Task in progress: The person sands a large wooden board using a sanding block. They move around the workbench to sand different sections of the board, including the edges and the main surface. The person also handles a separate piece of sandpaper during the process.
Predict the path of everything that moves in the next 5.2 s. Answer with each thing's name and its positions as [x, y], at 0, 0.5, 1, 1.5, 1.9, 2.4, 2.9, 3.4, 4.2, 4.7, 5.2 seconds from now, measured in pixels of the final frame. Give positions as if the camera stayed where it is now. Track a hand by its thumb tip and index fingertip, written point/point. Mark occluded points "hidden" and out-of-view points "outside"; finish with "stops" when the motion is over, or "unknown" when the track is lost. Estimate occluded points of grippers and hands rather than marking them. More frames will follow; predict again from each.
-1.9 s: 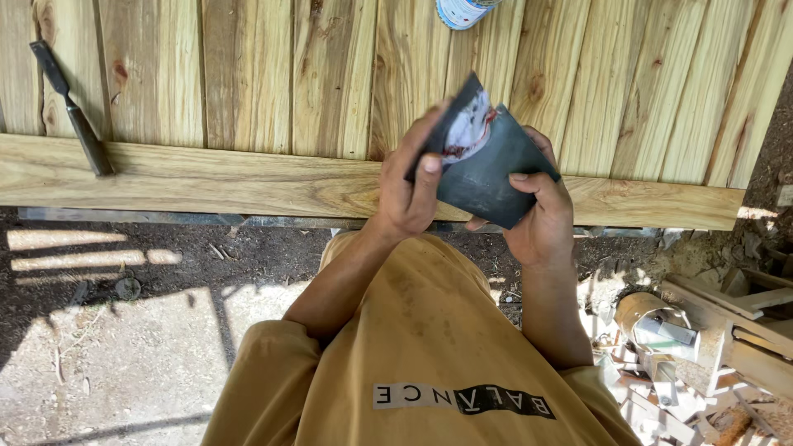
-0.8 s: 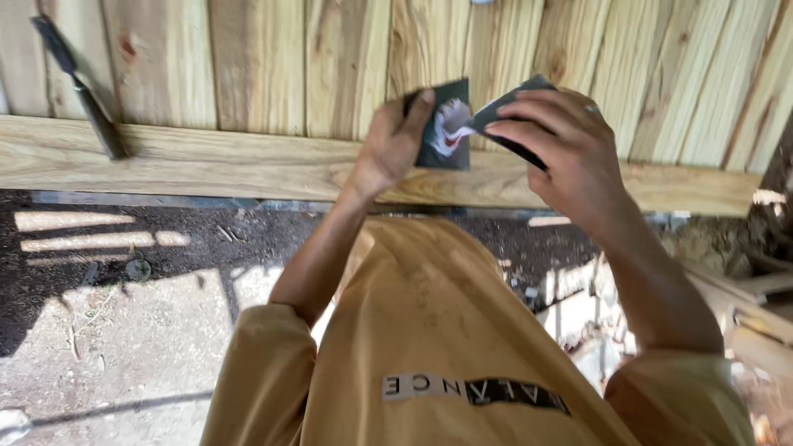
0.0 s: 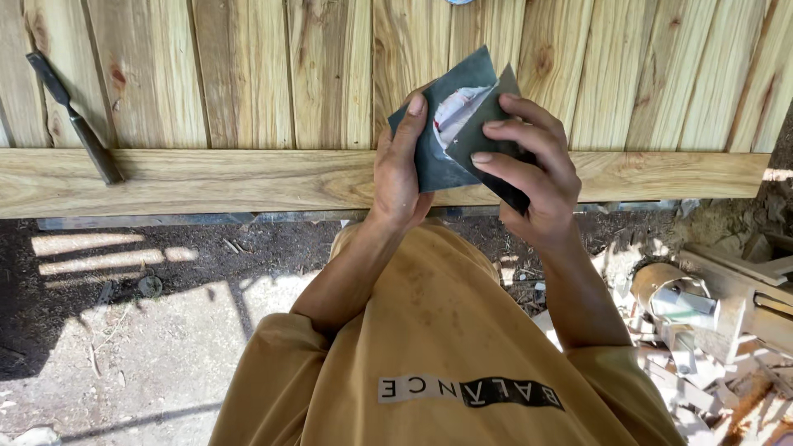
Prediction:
dark metal scraper with putty blob: [441, 118] [441, 94] [468, 125] [424, 121] [441, 124] [464, 119] [569, 112] [586, 155] [647, 163] [672, 192] [620, 297]
plain dark metal scraper: [493, 139] [547, 123] [496, 149] [486, 128] [489, 133] [532, 128] [591, 169] [668, 195] [705, 234] [685, 252] [626, 333]
left hand: [414, 103]/[447, 96] [399, 105]/[428, 77] [452, 131]/[468, 94] [412, 100]/[423, 134] [429, 103]/[440, 127] [419, 99]/[444, 85] [545, 129]/[556, 85] [605, 125]/[608, 135] [634, 145]/[651, 162] [655, 175]/[666, 173] [621, 292]/[631, 283]
right hand: [479, 167]/[483, 159] [545, 143]/[562, 98] [515, 169]/[489, 146] [484, 163]/[466, 156] [500, 158]/[475, 151] [531, 145]/[528, 124] [622, 183]/[627, 136] [613, 218]/[647, 188] [650, 260]/[709, 244] [678, 260]/[694, 235] [581, 335]/[617, 328]

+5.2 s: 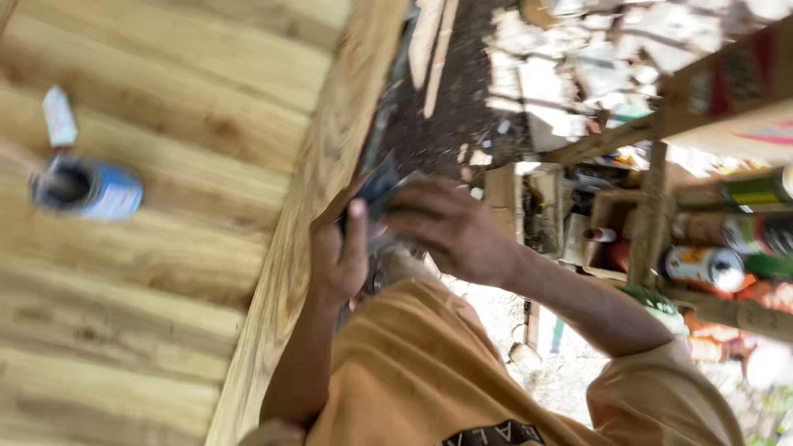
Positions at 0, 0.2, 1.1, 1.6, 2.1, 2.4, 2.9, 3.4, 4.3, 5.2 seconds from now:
dark metal scraper with putty blob: [369, 196] [396, 238] [523, 304] [513, 277] [537, 291] [512, 294] [504, 280] [486, 277] [569, 264] [526, 261]
plain dark metal scraper: [403, 204] [460, 215] [596, 348] [616, 319] [600, 304] [564, 281] [571, 273] [561, 309] [655, 259] [586, 272]
left hand: [354, 203]/[366, 175] [379, 215]/[403, 210] [501, 308]/[527, 296] [488, 295]/[502, 265] [532, 306]/[531, 258] [500, 276]/[504, 265] [490, 256]/[504, 247] [456, 277]/[483, 258] [528, 259]/[533, 227] [497, 263]/[502, 231]
right hand: [400, 243]/[384, 222] [455, 254]/[433, 239] [583, 384]/[605, 384] [631, 322]/[621, 286] [599, 317]/[579, 282] [552, 310]/[539, 304] [557, 292]/[552, 280] [538, 346]/[554, 334] [663, 286]/[688, 243] [597, 283]/[584, 258]

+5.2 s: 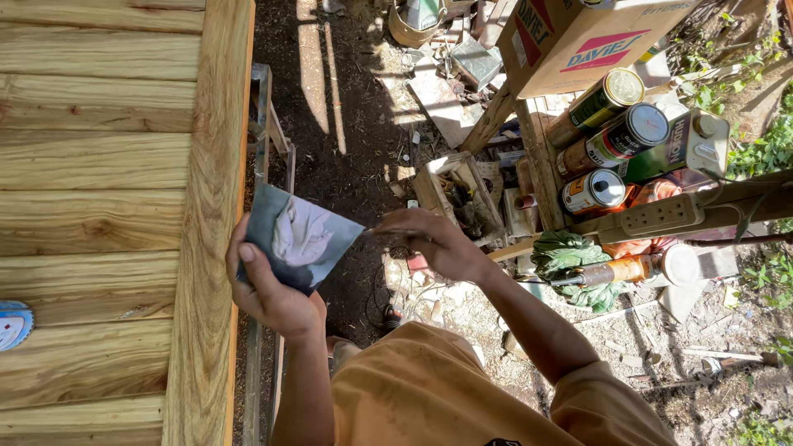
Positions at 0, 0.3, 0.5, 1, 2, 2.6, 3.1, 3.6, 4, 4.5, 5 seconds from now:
dark metal scraper with putty blob: [297, 238] [406, 286] [368, 259] [282, 238] [293, 233] [182, 134] [202, 74] [226, 102] outside outside outside
plain dark metal scraper: [390, 232] [455, 204] [401, 247] [388, 173] hidden [234, 128] [214, 54] [204, 64] outside outside outside
left hand: [256, 247]/[265, 218] [375, 255]/[391, 242] [323, 243]/[339, 220] [226, 238]/[256, 212] [257, 219]/[278, 218] [166, 162]/[172, 151] [173, 64]/[203, 69] [197, 57]/[223, 81] outside outside outside
right hand: [405, 238]/[382, 219] [434, 141]/[408, 153] [380, 184]/[345, 201] [414, 170]/[402, 158] [302, 186]/[280, 193] [234, 113]/[228, 109] [231, 58]/[200, 52] [241, 60]/[204, 69] outside outside outside

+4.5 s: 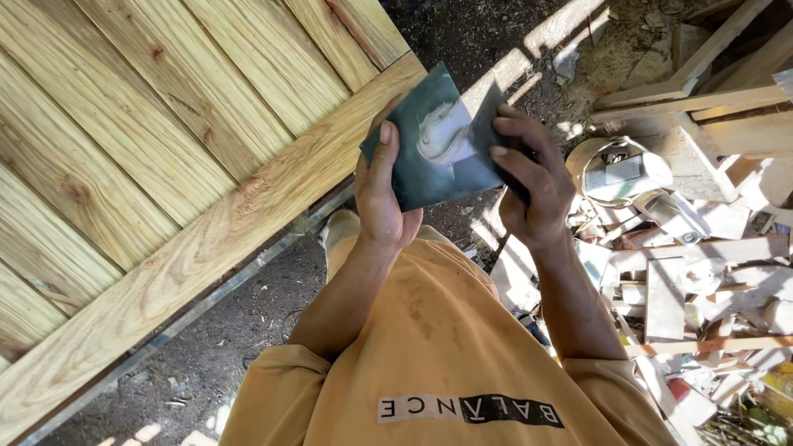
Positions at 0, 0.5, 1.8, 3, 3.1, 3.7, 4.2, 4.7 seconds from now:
dark metal scraper with putty blob: [431, 140] [466, 34] outside outside outside outside outside outside
plain dark metal scraper: [498, 139] [512, 85] outside outside outside outside outside outside
left hand: [382, 130]/[402, 98] [451, 82]/[445, 30] outside [373, 32]/[367, 15] [374, 40]/[349, 32] outside outside outside
right hand: [503, 155]/[497, 149] [552, 85]/[528, 50] outside outside outside outside outside outside

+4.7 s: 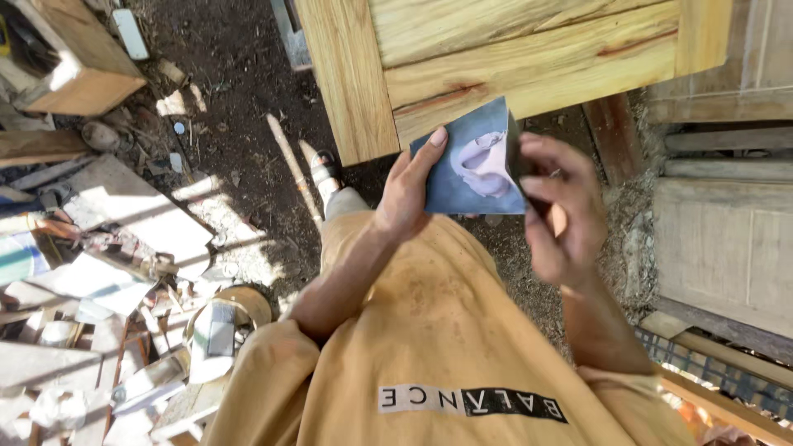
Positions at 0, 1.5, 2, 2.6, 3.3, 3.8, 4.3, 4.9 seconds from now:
dark metal scraper with putty blob: [471, 161] [363, 63] outside outside outside outside outside outside
plain dark metal scraper: [519, 161] [479, 154] [407, 117] [378, 98] [374, 111] [392, 137] [374, 155] [361, 87]
left hand: [437, 137]/[464, 132] outside/[374, 35] outside outside outside outside outside outside
right hand: [527, 201]/[530, 182] [483, 159]/[486, 156] [384, 138]/[389, 108] [357, 115]/[379, 105] [343, 117]/[373, 101] [354, 145]/[387, 126] [355, 159]/[376, 145] [345, 96]/[363, 98]

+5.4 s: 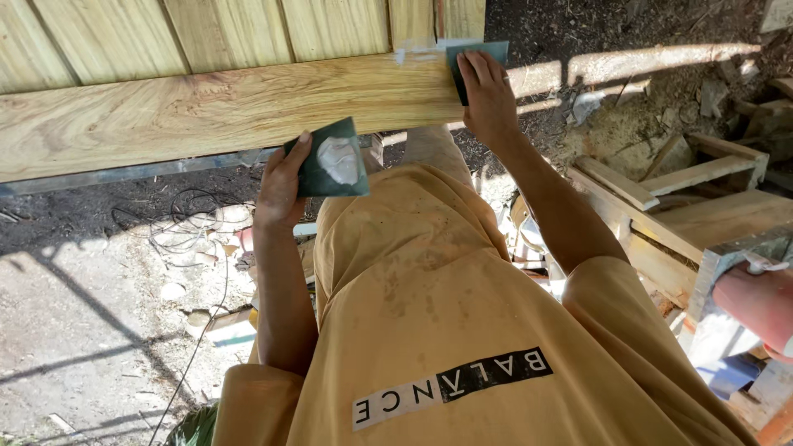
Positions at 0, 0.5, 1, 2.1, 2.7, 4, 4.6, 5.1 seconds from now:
dark metal scraper with putty blob: [330, 160] [386, 125] [308, 166] [322, 181] [327, 173] [481, 180] [489, 118] [465, 161]
plain dark metal scraper: [475, 64] [436, 136] [471, 84] [513, 72] [455, 64] [454, 10] [520, 60] outside
left hand: [305, 135]/[317, 132] [368, 79]/[382, 94] [279, 137]/[294, 138] [295, 160]/[306, 158] [300, 157]/[316, 155] [452, 193]/[469, 184] [458, 117]/[472, 108] [437, 175]/[454, 165]
right hand: [475, 99]/[467, 54] [466, 169]/[429, 157] [473, 109]/[465, 75] [519, 56]/[521, 51] [463, 80]/[458, 65] [486, 8]/[454, 27] [578, 37]/[538, 79] outside

